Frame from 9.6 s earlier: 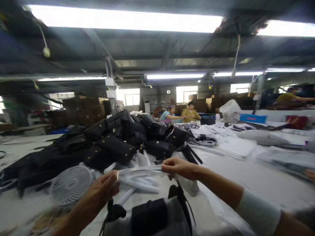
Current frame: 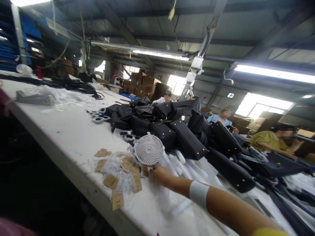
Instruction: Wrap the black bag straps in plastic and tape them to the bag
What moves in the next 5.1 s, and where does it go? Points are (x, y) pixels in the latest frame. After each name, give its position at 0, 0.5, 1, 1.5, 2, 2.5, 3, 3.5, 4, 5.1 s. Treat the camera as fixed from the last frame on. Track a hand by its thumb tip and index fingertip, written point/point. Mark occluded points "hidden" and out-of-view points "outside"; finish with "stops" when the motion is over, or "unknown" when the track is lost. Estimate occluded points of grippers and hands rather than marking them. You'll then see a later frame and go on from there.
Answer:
small piece of tape: hidden (151, 171) (273, 171) outside hidden hidden hidden hidden hidden outside
right hand: (151, 176)/(152, 174) (153, 175)/(152, 175) (284, 179)/(263, 167) outside outside outside outside outside unknown

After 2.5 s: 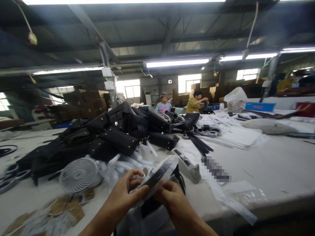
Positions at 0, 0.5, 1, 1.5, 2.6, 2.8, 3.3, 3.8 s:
black handbag with plastic-wrapped handle: (153, 205) (147, 208) (145, 214) (146, 215) (155, 210) (155, 213) stops
small piece of tape: hidden hidden hidden (161, 206) (150, 189) (149, 193) (149, 193) (148, 195)
left hand: (149, 185)/(146, 179) (147, 186)/(150, 174) (147, 189)/(152, 180) (147, 192)/(153, 186) (151, 197)/(150, 185) (149, 199)/(149, 187) (149, 197)/(146, 192) (147, 194)/(146, 191)
right hand: (153, 185)/(147, 184) (151, 186)/(148, 184) (147, 189)/(143, 180) (155, 192)/(147, 185) (151, 190)/(148, 185) (151, 193)/(148, 186) (150, 195)/(149, 185) (149, 196)/(148, 187)

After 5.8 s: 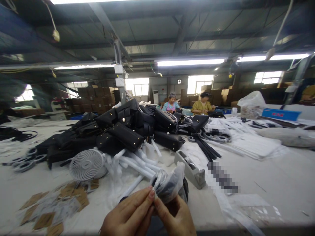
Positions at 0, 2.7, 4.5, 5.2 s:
black handbag with plastic-wrapped handle: (158, 213) hidden hidden (162, 197)
small piece of tape: (154, 193) hidden hidden (156, 186)
right hand: (155, 197)/(153, 190) (189, 191)/(186, 193) unknown

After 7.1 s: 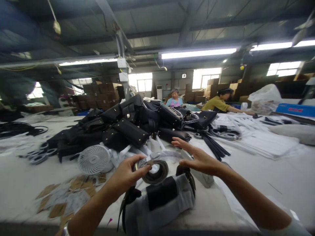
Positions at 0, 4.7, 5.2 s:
black handbag with plastic-wrapped handle: (158, 202) (167, 172) (167, 172)
coiled black strap in plastic: (157, 170) (178, 189) (178, 189)
translucent plastic strip: hidden (229, 186) (224, 180)
right hand: (178, 165)/(173, 139) (224, 182)/(216, 177) (224, 174)/(223, 174)

